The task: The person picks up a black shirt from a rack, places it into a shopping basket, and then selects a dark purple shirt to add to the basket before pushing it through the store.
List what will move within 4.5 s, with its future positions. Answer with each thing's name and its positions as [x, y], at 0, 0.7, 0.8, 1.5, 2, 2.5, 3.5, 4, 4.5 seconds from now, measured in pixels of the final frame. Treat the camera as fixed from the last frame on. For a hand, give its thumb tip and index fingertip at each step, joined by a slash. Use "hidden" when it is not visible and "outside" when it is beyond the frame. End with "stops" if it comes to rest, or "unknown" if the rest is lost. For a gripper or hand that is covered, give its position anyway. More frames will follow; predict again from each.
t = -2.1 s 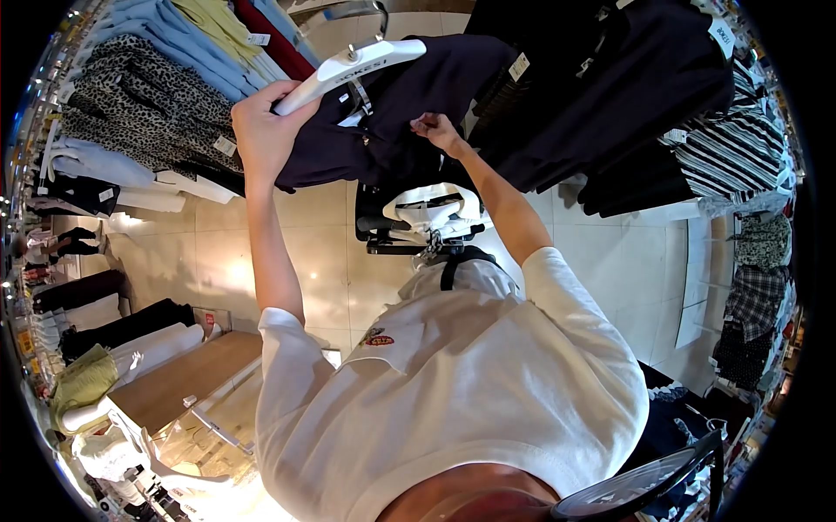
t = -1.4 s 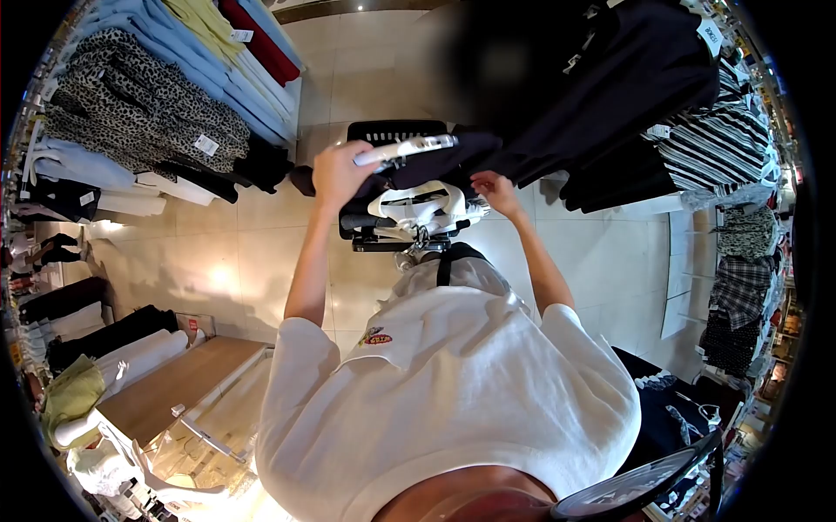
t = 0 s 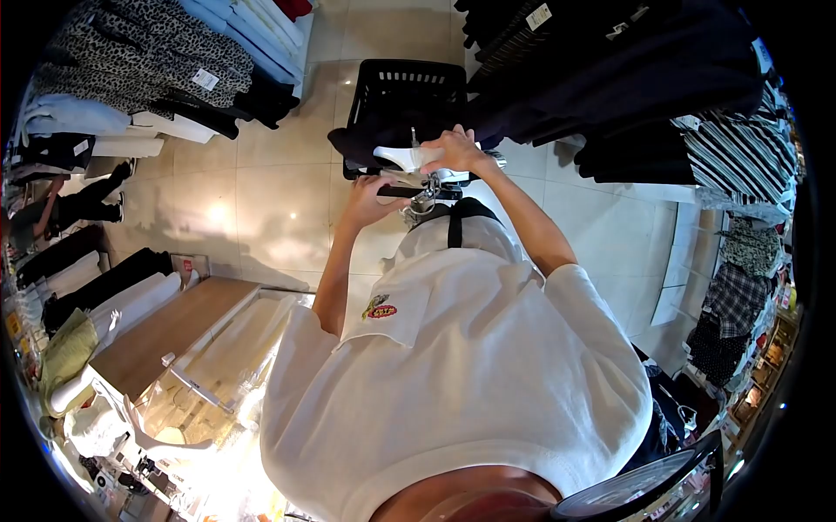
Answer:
dark purple shirt on white hanger: [392, 141] [384, 135] [382, 136] [383, 134] [389, 129] [383, 109] [394, 17] outside outside
black wheeled shopping basket: [408, 111] [409, 102] [408, 101] [413, 99] [405, 95] [393, 71] outside outside outside
left hand: [407, 204]/[396, 182] [405, 205]/[393, 185] [403, 204]/[393, 186] [395, 196]/[387, 194] [395, 194]/[389, 192] [392, 170]/[385, 166] [376, 75]/[372, 74] [355, 31]/[354, 30] outside
right hand: [425, 176]/[427, 147] [411, 174]/[413, 149] [408, 172]/[411, 146] [409, 158]/[416, 137] [439, 201]/[443, 186] [434, 173]/[439, 165] [419, 67]/[423, 65] [396, 24]/[399, 24] outside

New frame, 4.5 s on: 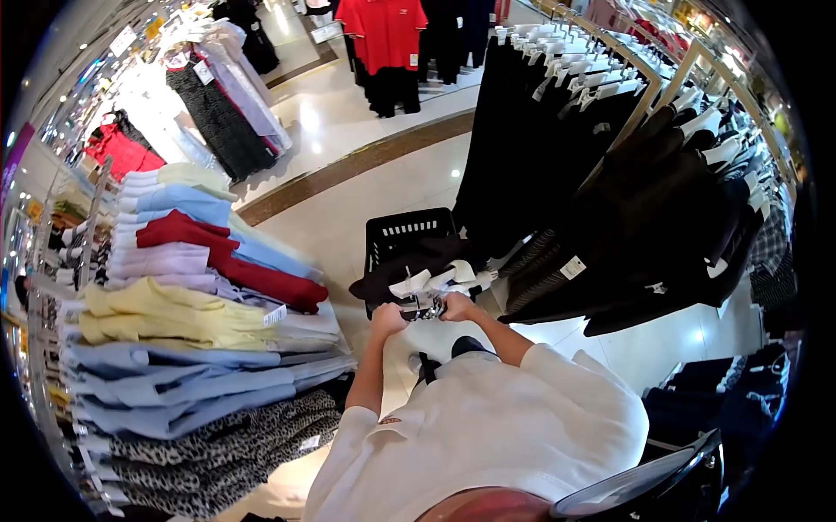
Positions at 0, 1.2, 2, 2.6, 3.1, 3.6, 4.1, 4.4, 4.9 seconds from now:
dark purple shirt on white hanger: [408, 266] [395, 167] [394, 125] [403, 111] [420, 99] [440, 90] [461, 83] [474, 82] [500, 80]
black wheeled shopping basket: [413, 245] [400, 151] [402, 115] [415, 101] [436, 93] [458, 87] [475, 81] [486, 80] [512, 78]
left hand: [406, 319]/[401, 314] [370, 210]/[369, 208] [355, 147]/[359, 145] [363, 126]/[366, 123] [376, 102]/[380, 102] [401, 87]/[404, 89] [430, 84]/[433, 84] [446, 83]/[448, 84] [472, 81]/[473, 84]
right hand: [442, 318]/[446, 310] [402, 209]/[407, 208] [378, 158]/[386, 159] [379, 135]/[387, 137] [385, 111]/[391, 118] [404, 95]/[408, 102] [431, 90]/[437, 96] [451, 90]/[457, 98] [483, 88]/[488, 94]

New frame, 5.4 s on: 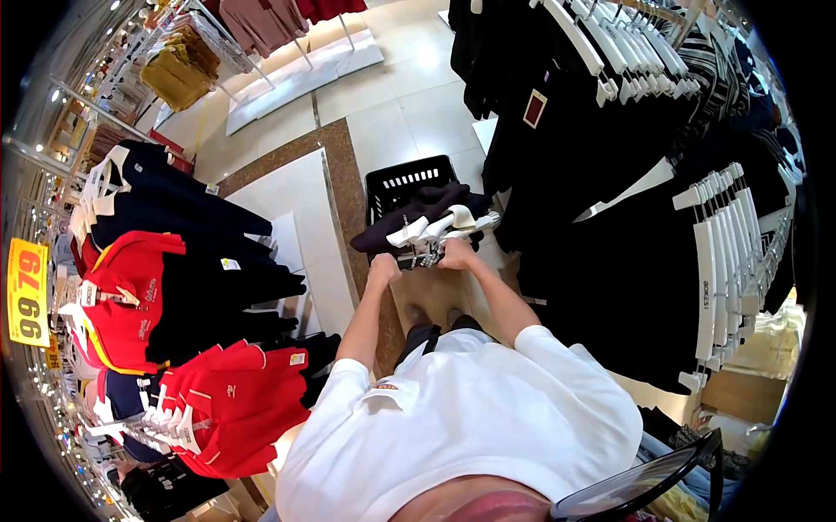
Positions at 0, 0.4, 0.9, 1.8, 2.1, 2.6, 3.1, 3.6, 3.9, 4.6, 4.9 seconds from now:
dark purple shirt on white hanger: [415, 213] [395, 177] [372, 137] [384, 75] [392, 61] [389, 54] [387, 60] [376, 11] stops
black wheeled shopping basket: [413, 191] [401, 164] [391, 135] [393, 84] [394, 73] stops
empty white hanger: hidden [490, 1] [490, 1] [490, 1] [490, 1] [490, 1] [490, 1] [490, 1] [490, 1] outside outside
left hand: [394, 271]/[390, 269] [374, 236]/[372, 234] [355, 195]/[353, 194] [362, 140]/[362, 141] [366, 127]/[366, 129] [364, 119]/[364, 121] [352, 124]/[353, 122] [359, 83]/[360, 80] [404, 23]/[406, 19] outside outside
right hand: [441, 265]/[444, 256] [418, 233]/[422, 224] [393, 196]/[400, 191] [399, 132]/[403, 130] [405, 120]/[408, 117] [402, 110]/[402, 109] [385, 115]/[389, 108] [457, 29]/[461, 24] [469, 3]/outside [436, 4]/outside outside

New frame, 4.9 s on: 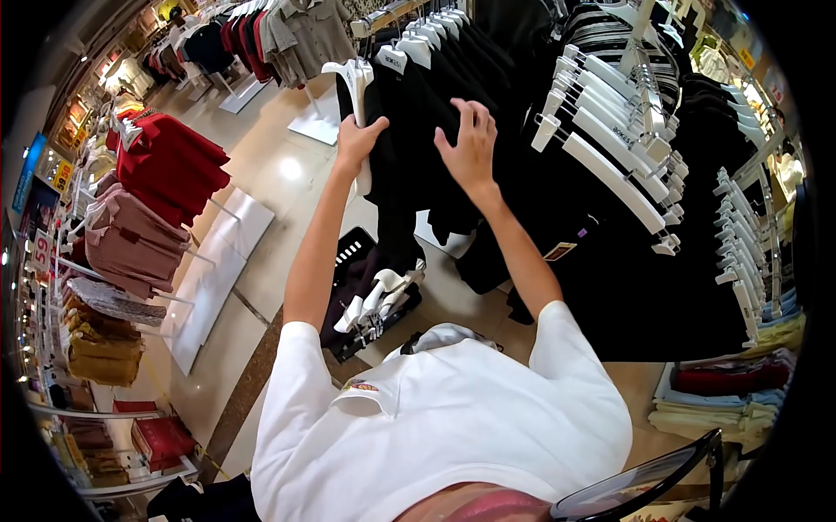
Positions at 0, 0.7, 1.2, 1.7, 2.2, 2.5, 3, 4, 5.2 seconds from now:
black shirt on white hanger: hidden [448, 110] [440, 111] [442, 172] [500, 250] [521, 274] [530, 265] [446, 247] [271, 292]
empty white hanger: [358, 99] [360, 96] [363, 94] [363, 95] [375, 110] [387, 108] [375, 84] stops
left hand: [384, 122]/[373, 123] [387, 122]/[372, 124] [390, 122]/[370, 125] [390, 121]/[372, 128] [404, 120]/[388, 129] [419, 115]/[401, 123] [429, 161]/[402, 147] [389, 239]/[378, 226] [200, 329]/[187, 326]
right hand: [444, 130]/[456, 105] [430, 117]/[442, 94] [411, 94]/[428, 88] [462, 144]/[474, 134] [537, 249]/[544, 244] [564, 283]/[572, 275] [581, 284]/[587, 270] [540, 239]/[516, 218] [343, 310]/[332, 301]

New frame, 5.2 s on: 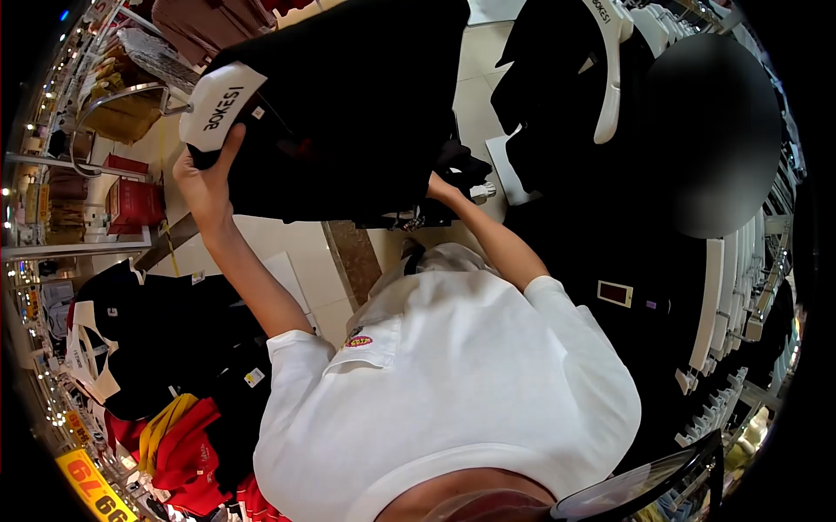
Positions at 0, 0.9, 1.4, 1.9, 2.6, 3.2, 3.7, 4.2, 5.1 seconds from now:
black wheeled shopping basket: [411, 219] [411, 219] [411, 219] [411, 219] [411, 219] [411, 219] [387, 148] stops
black shirt on white hanger: [346, 124] [318, 49] [373, 53] [389, 89] [399, 130] [397, 170] stops
left hand: [238, 127]/[224, 116] outside outside [346, 54]/[330, 47] [372, 129]/[365, 119] [375, 197]/[371, 182] [385, 240]/[372, 219] [394, 239]/[383, 219] [395, 240]/[383, 217]
right hand: [399, 185]/[395, 168] [430, 49]/[426, 55] [464, 114]/[465, 102] [493, 157]/[490, 149] [472, 132]/[479, 101] [435, 193]/[426, 175] [430, 191]/[415, 181] [408, 179]/[398, 174] [416, 184]/[406, 168]

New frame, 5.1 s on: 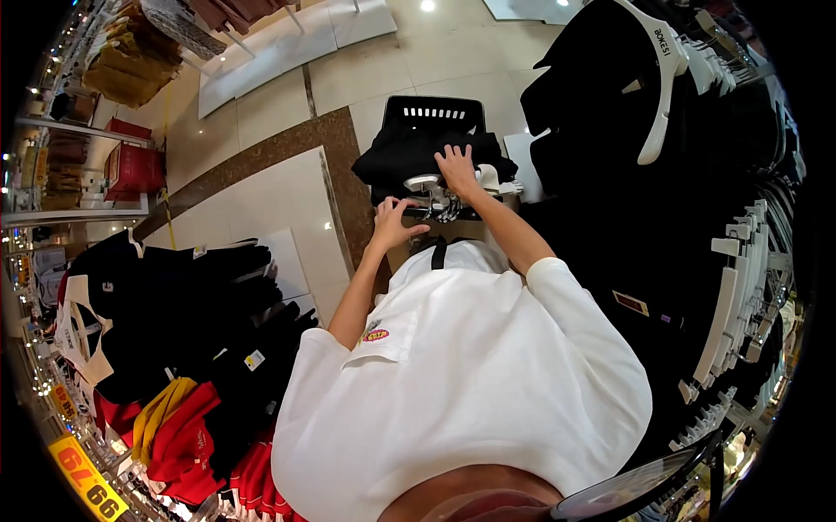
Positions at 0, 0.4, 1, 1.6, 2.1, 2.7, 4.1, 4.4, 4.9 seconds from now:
black wheeled shopping basket: [434, 133] [430, 131] [429, 119] [442, 90] [475, 58] [505, 34] [542, 3] [554, 1] [574, 1]
black shirt on white hanger: [426, 159] [426, 155] [424, 143] [431, 110] [458, 75] [483, 48] [526, 4] [538, 3] [558, 1]
left hand: [426, 230]/[414, 206] [405, 216]/[403, 211] [397, 203]/[407, 193] [396, 155]/[404, 149] [408, 112]/[416, 110] [429, 64]/[434, 67] [391, 25]/[385, 29] [405, 15]/[399, 19] [435, 0]/[428, 3]
right hand: [449, 175]/[441, 157] [473, 198]/[469, 185] [441, 209]/[453, 205] [441, 173]/[452, 169] [451, 130]/[459, 130] [466, 86]/[471, 88] [499, 23]/[506, 31] [511, 18]/[518, 25] [531, 10]/[536, 17]

